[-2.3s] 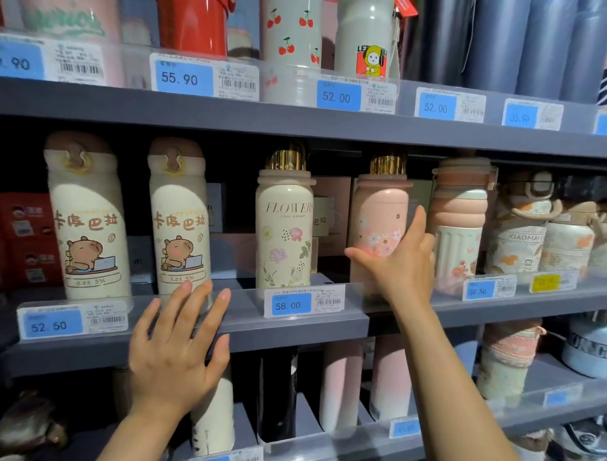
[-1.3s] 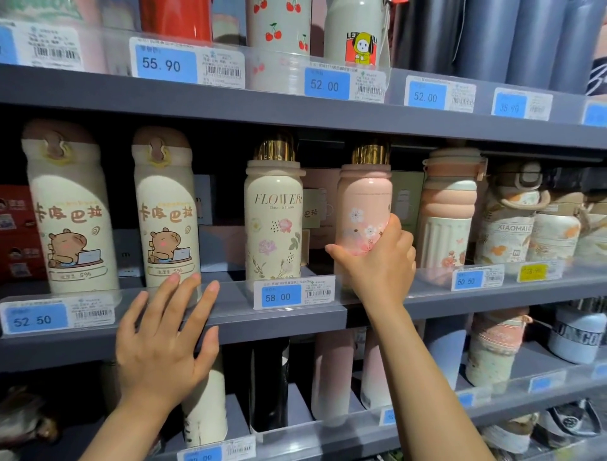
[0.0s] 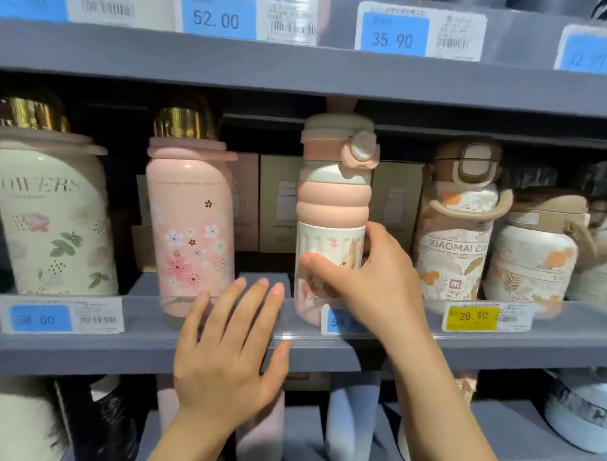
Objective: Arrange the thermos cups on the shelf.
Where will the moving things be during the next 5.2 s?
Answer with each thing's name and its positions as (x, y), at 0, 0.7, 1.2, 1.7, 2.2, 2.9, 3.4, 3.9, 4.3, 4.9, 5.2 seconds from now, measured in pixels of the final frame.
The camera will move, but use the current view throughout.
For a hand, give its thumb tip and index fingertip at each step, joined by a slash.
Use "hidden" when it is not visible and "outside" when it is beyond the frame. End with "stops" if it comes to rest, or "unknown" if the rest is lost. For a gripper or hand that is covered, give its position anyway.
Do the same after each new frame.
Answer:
tall leaf-print Xiaomai thermos: (455, 228) (455, 228) (455, 228) (446, 227) (433, 226) stops
short leaf-print thermos with brown lid: (533, 252) (533, 252) (533, 252) (533, 252) (533, 252) (533, 256) (523, 254) (522, 251) stops
short leaf-print thermos with brown lid: (593, 257) (593, 257) (593, 257) (593, 257) (593, 257) (593, 257) (593, 257) (593, 257) (593, 257) (593, 257) outside
left hand: (278, 325)/(272, 279) (278, 324)/(271, 279) (368, 324)/(358, 276) (364, 327)/(359, 279) (364, 327)/(358, 280) (364, 327)/(354, 282) (362, 326)/(353, 282) (459, 340)/(447, 286) (491, 330)/(468, 288) (504, 337)/(476, 288) (568, 334)/(556, 286)
right hand: (301, 257)/(340, 233) (297, 244)/(358, 234) (456, 242)/(527, 206) (415, 245)/(489, 187) (405, 245)/(476, 194) (505, 264)/(586, 218) (493, 261)/(582, 216) (513, 264)/(559, 193) (483, 259)/(561, 203) outside outside

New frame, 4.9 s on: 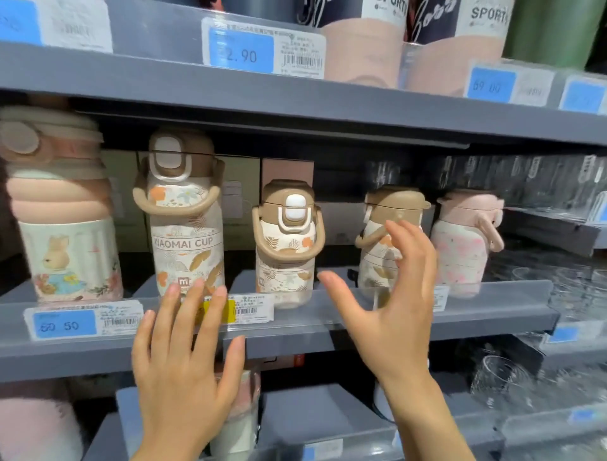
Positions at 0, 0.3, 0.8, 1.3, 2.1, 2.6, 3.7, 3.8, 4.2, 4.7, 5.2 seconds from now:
left hand: (234, 330)/(215, 282) (313, 322)/(302, 277) (315, 328)/(303, 281) (314, 330)/(299, 283) (311, 329)/(298, 284) (308, 324)/(300, 282) stops
right hand: (334, 265)/(387, 222) (360, 243)/(426, 204) (373, 244)/(404, 197) (346, 236)/(399, 182) (377, 252)/(411, 186) (422, 249)/(499, 202) (453, 249)/(499, 220) (450, 251)/(505, 222) (465, 251)/(530, 209) (423, 250)/(488, 218) (428, 248)/(503, 217)

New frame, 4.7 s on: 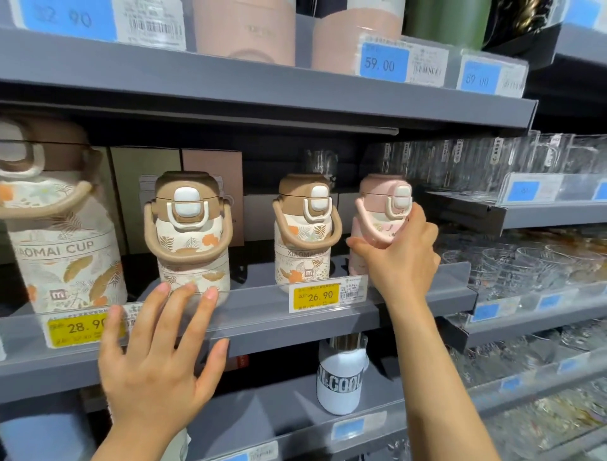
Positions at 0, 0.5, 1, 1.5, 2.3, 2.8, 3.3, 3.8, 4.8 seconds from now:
short pink thermos with handle: (381, 228) (383, 228) (388, 226) (320, 260) hidden hidden hidden hidden hidden
left hand: (216, 328)/(202, 283) (214, 326)/(203, 282) (213, 325)/(202, 284) (97, 439)/(103, 401) outside outside outside outside outside
right hand: (348, 240)/(408, 203) (351, 237)/(423, 202) (360, 241)/(426, 198) (138, 380)/(138, 372) outside outside outside outside outside

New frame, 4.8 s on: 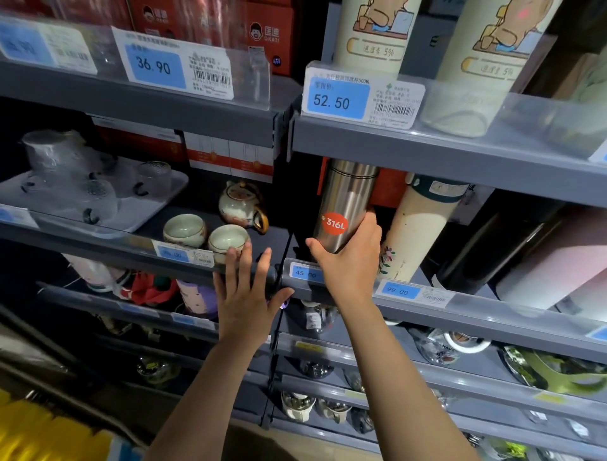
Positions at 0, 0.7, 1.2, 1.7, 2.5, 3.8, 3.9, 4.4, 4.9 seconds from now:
cream flower thermos with teal lid: (417, 228) (417, 228) (416, 228) (402, 227) (411, 229) (414, 227) (415, 226) (413, 232) (413, 232)
left hand: (289, 282)/(267, 255) (288, 284)/(265, 252) (290, 285)/(265, 252) (290, 285)/(267, 252) (290, 285)/(266, 254) (290, 285)/(266, 255) (290, 285)/(266, 256) (343, 300)/(330, 260) (376, 305)/(366, 269)
right hand: (307, 239)/(352, 219) (314, 250)/(374, 212) (383, 244)/(439, 223) (377, 251)/(414, 232) (378, 252)/(416, 237) (385, 250)/(422, 235) (384, 251)/(421, 235) (433, 275)/(477, 253) (459, 262)/(513, 238)

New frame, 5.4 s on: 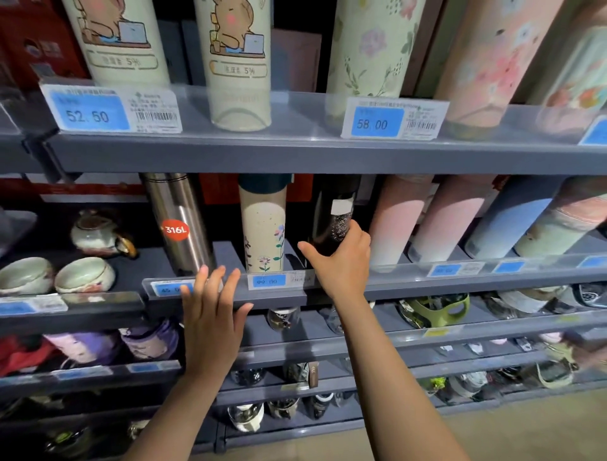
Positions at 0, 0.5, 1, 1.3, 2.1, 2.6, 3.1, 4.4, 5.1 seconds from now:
pink gradient Leisure thermos: (396, 222) (396, 222) (396, 222) (396, 222) (389, 217) (384, 215) stops
left hand: (248, 300)/(232, 270) (245, 307)/(232, 270) (242, 312)/(231, 272) (305, 296)/(297, 262) (336, 290)/(322, 265) stops
right hand: (303, 241)/(349, 218) (308, 242)/(341, 221) (313, 245)/(358, 222) (396, 241)/(431, 219) (374, 242)/(409, 209) (370, 242)/(403, 211) (369, 240)/(402, 212) (374, 246)/(394, 216) (360, 237)/(393, 219)

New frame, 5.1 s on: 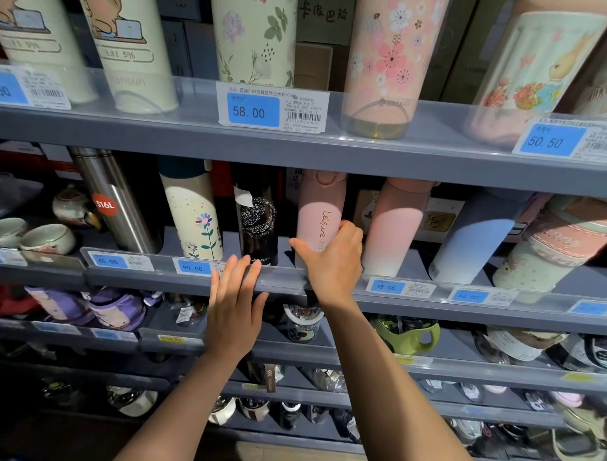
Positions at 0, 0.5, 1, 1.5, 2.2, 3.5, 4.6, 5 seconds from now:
pink gradient Leisure thermos: (320, 219) (320, 218) (319, 222) (319, 222) (319, 222) (339, 224) stops
pink gradient Leisure thermos: (395, 228) (395, 228) (395, 228) (392, 228) (405, 229) stops
left hand: (262, 291)/(254, 261) (262, 290)/(254, 261) (270, 297)/(253, 262) (275, 291)/(252, 261) (275, 293)/(252, 261) (269, 295)/(255, 263) (361, 283)/(304, 251) (378, 292)/(309, 257)
right hand: (293, 237)/(338, 224) (294, 234)/(340, 224) (306, 263)/(350, 231) (366, 250)/(406, 228) (381, 250)/(428, 221) (316, 225)/(354, 219) (482, 265)/(521, 234) (464, 254)/(482, 238)

